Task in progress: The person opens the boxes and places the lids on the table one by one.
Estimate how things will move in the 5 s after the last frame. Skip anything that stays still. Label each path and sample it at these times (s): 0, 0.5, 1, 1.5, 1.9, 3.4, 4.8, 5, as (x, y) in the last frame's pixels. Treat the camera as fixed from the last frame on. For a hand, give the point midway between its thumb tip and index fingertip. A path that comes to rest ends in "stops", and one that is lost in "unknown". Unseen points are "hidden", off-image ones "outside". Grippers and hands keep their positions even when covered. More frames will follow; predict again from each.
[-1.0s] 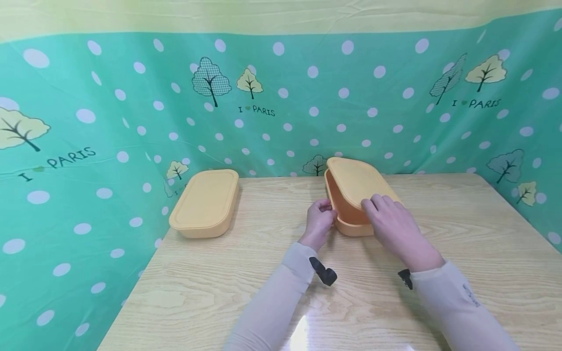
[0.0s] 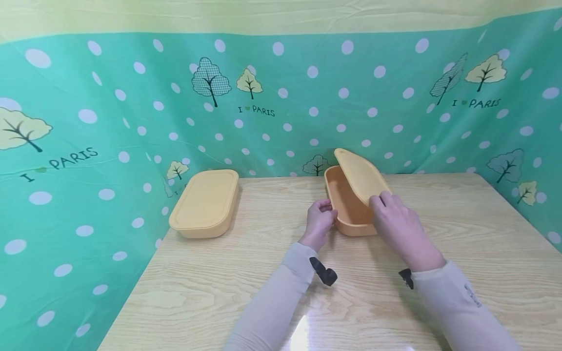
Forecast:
orange plastic lid: (364, 178) (364, 176) (366, 173) (365, 170) (368, 168) (387, 169) (399, 170) (401, 171)
right hand: (377, 213) (379, 211) (382, 207) (381, 204) (389, 201) (407, 194) (423, 190) (425, 190)

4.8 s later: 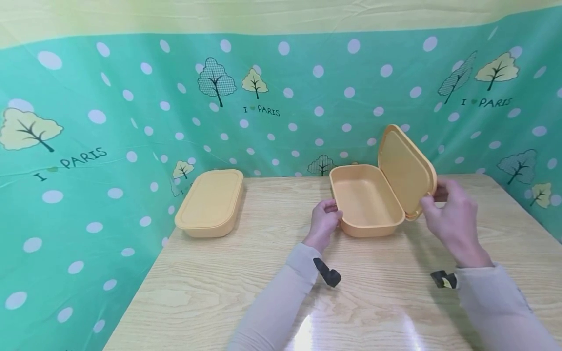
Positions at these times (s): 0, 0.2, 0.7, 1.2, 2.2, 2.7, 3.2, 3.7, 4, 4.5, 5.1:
orange plastic lid: (406, 171) (408, 171) (413, 172) (418, 173) (422, 175) (425, 176) (427, 178) (430, 180) (432, 183) (434, 187) (434, 190)
right hand: (431, 191) (433, 191) (443, 192) (449, 193) (454, 196) (456, 196) (459, 198) (462, 202) (464, 204) (466, 207) (468, 211)

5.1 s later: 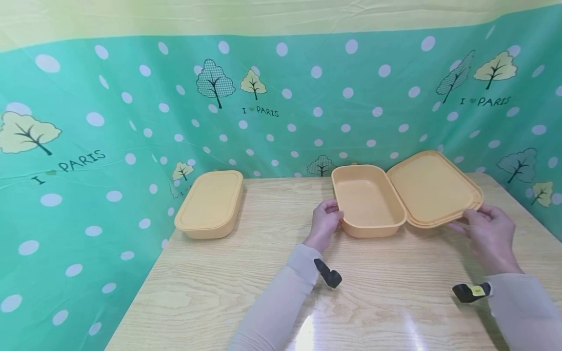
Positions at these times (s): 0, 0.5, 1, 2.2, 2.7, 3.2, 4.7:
orange plastic lid: (434, 189) (434, 193) (433, 194) (435, 198) (434, 199) hidden (428, 204)
right hand: (467, 210) (464, 211) (469, 214) (479, 219) (480, 221) unknown

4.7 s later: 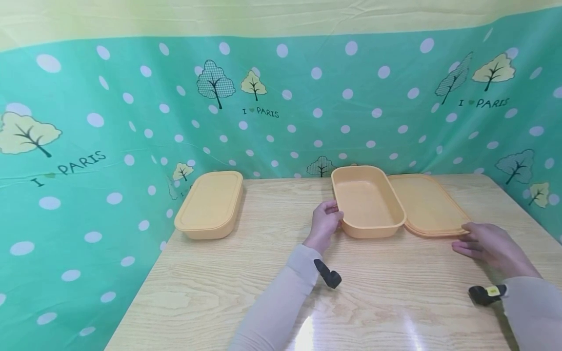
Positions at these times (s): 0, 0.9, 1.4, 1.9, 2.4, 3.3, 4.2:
right hand: (468, 229) (469, 229) (469, 230) (469, 230) (471, 230) (470, 230) (460, 221)

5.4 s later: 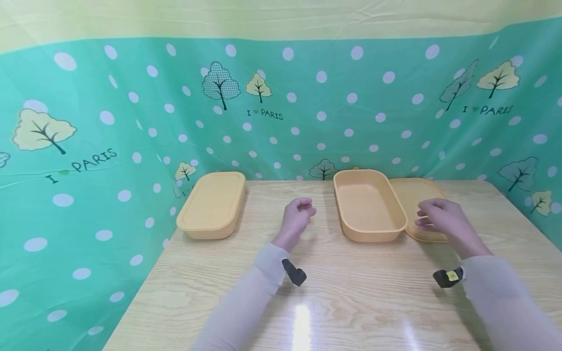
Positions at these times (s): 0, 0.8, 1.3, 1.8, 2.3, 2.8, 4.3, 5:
left hand: (312, 206) (291, 205) (278, 205) (262, 205) (244, 205) (224, 207) (178, 208) (172, 211)
right hand: (420, 204) (388, 196) (368, 193) (348, 192) (329, 191) (312, 192) (256, 203) (236, 209)

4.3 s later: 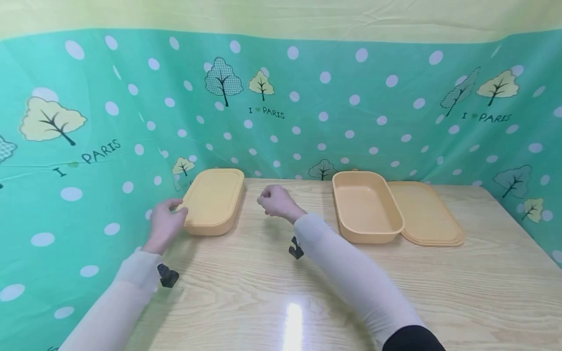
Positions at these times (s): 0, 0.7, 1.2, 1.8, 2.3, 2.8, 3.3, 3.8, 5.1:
left hand: (176, 204) (170, 207) (164, 211) (166, 215) (165, 214) (167, 214) (169, 214) (173, 214) (181, 215)
right hand: (256, 201) (235, 207) (228, 210) (225, 217) (225, 219) (228, 220) (230, 220) (233, 220) (241, 221)

